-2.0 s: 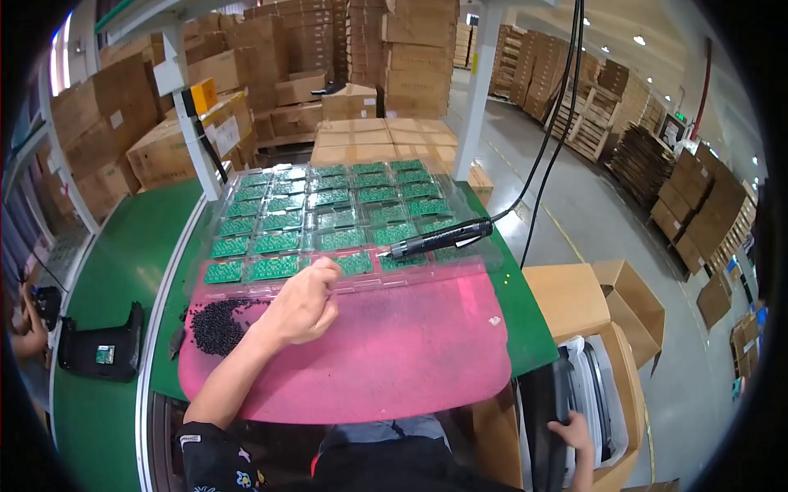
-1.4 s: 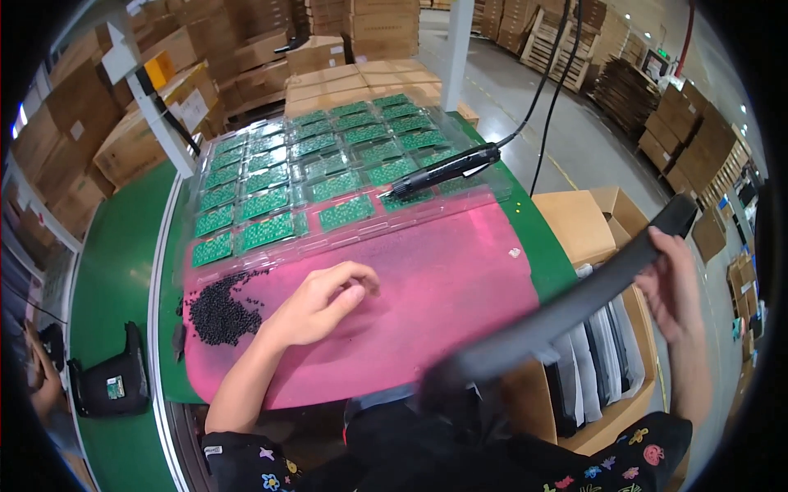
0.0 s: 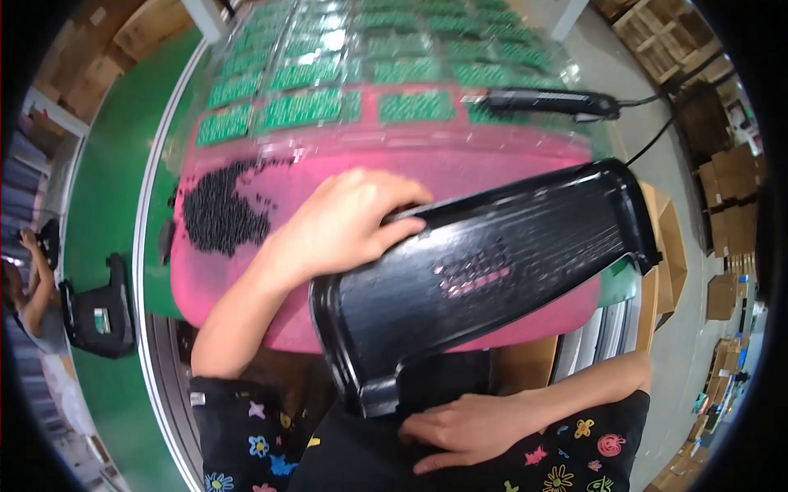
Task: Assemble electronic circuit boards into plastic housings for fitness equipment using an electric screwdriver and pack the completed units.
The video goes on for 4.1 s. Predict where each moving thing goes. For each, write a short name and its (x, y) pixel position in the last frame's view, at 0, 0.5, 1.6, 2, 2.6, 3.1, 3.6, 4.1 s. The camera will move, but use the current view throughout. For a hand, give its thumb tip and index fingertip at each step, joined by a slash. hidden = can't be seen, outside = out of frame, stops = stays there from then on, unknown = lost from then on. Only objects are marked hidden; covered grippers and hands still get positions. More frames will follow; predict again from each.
black plastic housing: (480, 271) (447, 260) (419, 261) (427, 251) (438, 229) (427, 215) (417, 206) (399, 202)
left hand: (416, 225)/(424, 197) (410, 194)/(415, 173) (370, 186)/(363, 181) (381, 184)/(375, 172) (403, 157)/(410, 137) (384, 147)/(389, 129) (368, 145)/(381, 118) (357, 141)/(368, 116)
right hand: (418, 468)/(418, 437) (396, 451)/(407, 412) (330, 421)/(329, 414) (368, 428)/(370, 422) (427, 418)/(443, 413) (413, 396)/(437, 404) (418, 391)/(392, 399) (376, 444)/(344, 418)

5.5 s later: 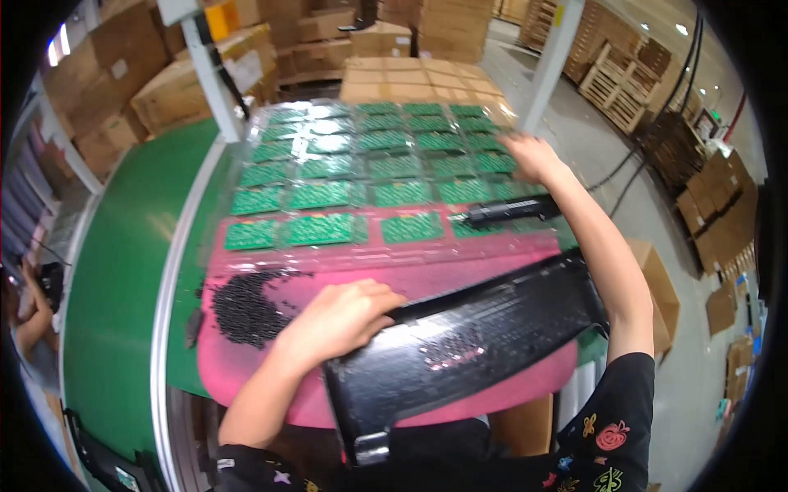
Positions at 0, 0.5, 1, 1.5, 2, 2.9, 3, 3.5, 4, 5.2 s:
green circuit board: (495, 162) (480, 160) (449, 268) (447, 340) stops
black electric screwdriver: (511, 212) (511, 212) (511, 212) (511, 212) (511, 212) (491, 202) (491, 199) (444, 156) (552, 259) (561, 257)
left hand: (391, 324)/(399, 302) (381, 315)/(391, 293) (418, 327)/(407, 254) (410, 366)/(419, 324) (413, 368)/(411, 329) (299, 283)/(283, 277) (296, 285)/(280, 279) (299, 277)/(293, 278) (403, 314)/(400, 308) (415, 357)/(415, 344)
right hand: (522, 169)/(500, 140) (494, 170)/(469, 135) (452, 305)/(464, 204) (485, 352)/(480, 310) (482, 349)/(477, 312) (543, 201)/(549, 179) (531, 195)/(537, 176) (422, 163)/(425, 147) (601, 231)/(572, 202) (523, 262)/(518, 250)

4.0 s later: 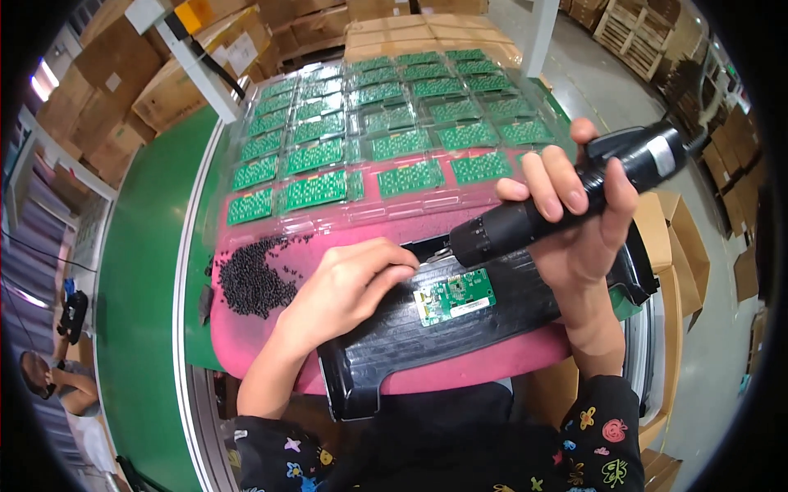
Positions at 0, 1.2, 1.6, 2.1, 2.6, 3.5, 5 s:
black electric screwdriver: (566, 197) (537, 199) (522, 198) (504, 242) (464, 288) (395, 253) (478, 292)
left hand: (406, 267)/(402, 260) (422, 314)/(422, 300) (420, 320)/(416, 310) (426, 313)/(421, 302) (439, 320)/(431, 306) (291, 271)/(289, 259) (429, 284)/(436, 286)
right hand: (620, 159)/(580, 124) (527, 199)/(525, 187) (506, 208)/(511, 194) (583, 237)/(556, 203) (597, 315)/(584, 253) (466, 241)/(458, 212) (603, 336)/(586, 261)

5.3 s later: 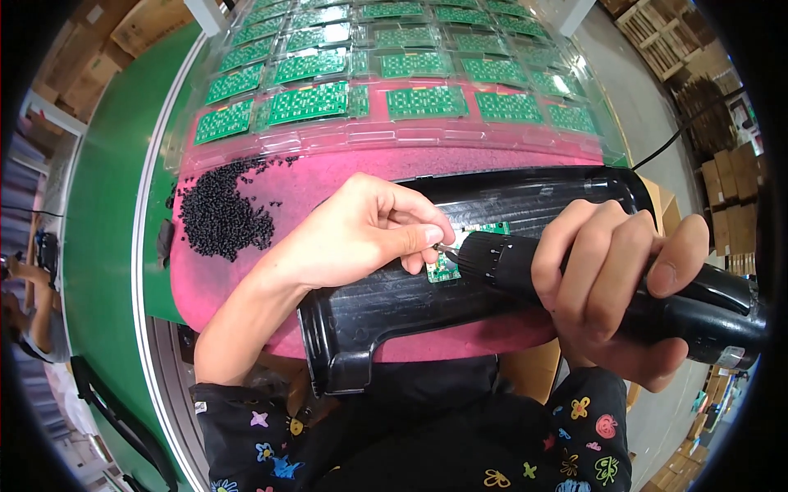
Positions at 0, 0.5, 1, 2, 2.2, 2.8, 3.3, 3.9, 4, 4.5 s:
black electric screwdriver: (609, 289) (610, 230) (596, 229) (624, 259) (646, 230) (636, 226) (645, 238) (643, 227) (635, 213) (568, 142)
left hand: (445, 234)/(451, 239) (431, 221)/(425, 229) (433, 209)/(413, 209) (446, 247)/(452, 232) (330, 211)/(340, 225) (344, 229)/(275, 134) (391, 231)/(337, 96) (368, 196)/(361, 178) (374, 186)/(386, 166) (389, 217)/(388, 183)
right hand: (665, 385)/(674, 273) (594, 276)/(552, 203) (471, 313)/(479, 236) (718, 299)/(685, 209) (686, 258)/(643, 184) (641, 248)/(614, 202) (666, 256)/(637, 205) (627, 246)/(598, 199) (583, 245)/(582, 206) (609, 118)/(600, 112)

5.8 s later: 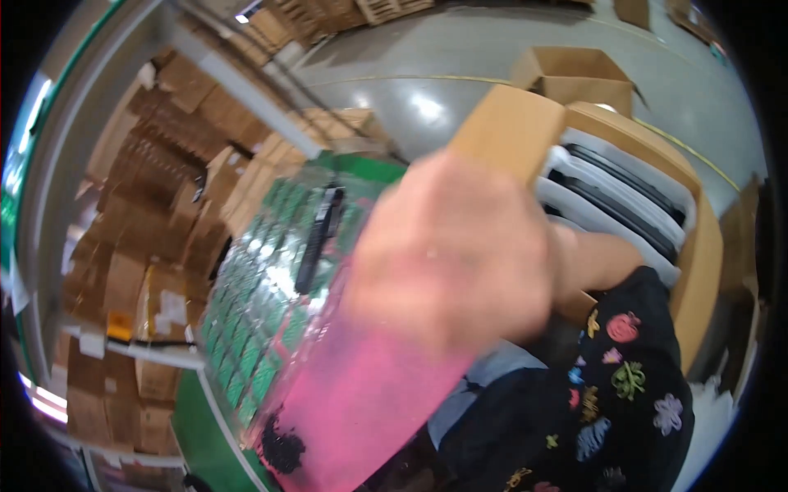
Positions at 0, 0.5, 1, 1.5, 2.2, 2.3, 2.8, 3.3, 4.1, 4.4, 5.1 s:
black plastic housing: hidden (581, 269) (575, 264) (608, 170) (402, 343) (396, 346) (395, 355) (389, 358) stops
green circuit board: (252, 381) (252, 381) (252, 381) (252, 381) (252, 381) (254, 385) (231, 366) (287, 354) (358, 369) (356, 370) (343, 376)
left hand: outside (208, 475)/(209, 469) (228, 489)/(202, 473) (288, 397)/(286, 388) (323, 392)/(320, 360) (321, 391)/(318, 359) (322, 394)/(310, 370) (308, 392)/(271, 362) (362, 404)/(338, 379) (360, 404)/(336, 380) (276, 418)/(268, 411)
right hand: (398, 286)/(384, 283) (584, 280)/(586, 253) (596, 276)/(600, 274) (655, 145)/(640, 131) (306, 363)/(290, 362) (274, 371)/(257, 372) (243, 374)/(201, 363) (303, 365)/(262, 308) (397, 347)/(358, 332) (395, 348)/(357, 334) (348, 266)/(324, 241)

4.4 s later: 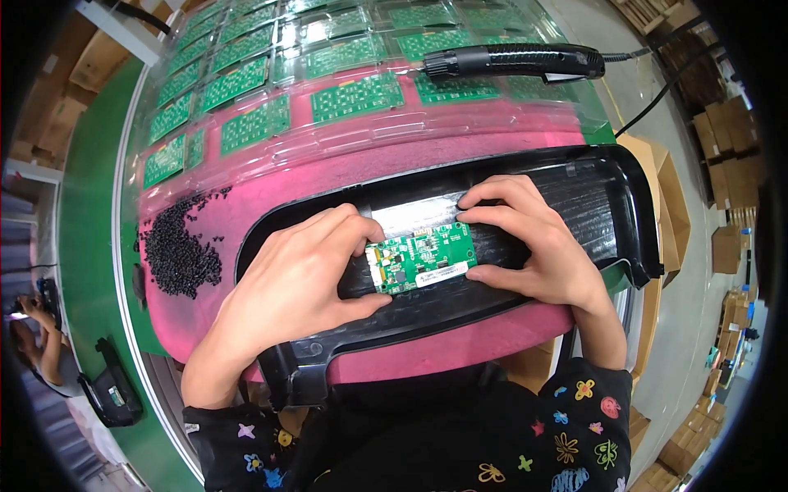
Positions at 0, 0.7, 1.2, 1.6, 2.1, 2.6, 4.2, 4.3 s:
green circuit board: (421, 258) (401, 260) stops
black electric screwdriver: (511, 61) (511, 61) (500, 42) (557, 131) (493, 251) (463, 324) (581, 188) (578, 188)
left hand: (373, 297)/(373, 241) (213, 216)/(208, 197) (218, 234)/(221, 218) (277, 204)/(284, 183) (357, 245)/(360, 236) (355, 252)/(349, 239) (365, 287)/(350, 263) (365, 288)/(351, 266)
right hand: (480, 271)/(470, 219) (567, 160)/(580, 107) (483, 18)/(495, 25) (599, 18)/(516, 43) (696, 244)/(554, 167) (619, 450)/(560, 313) (628, 182)/(534, 132) (621, 182)/(529, 133)

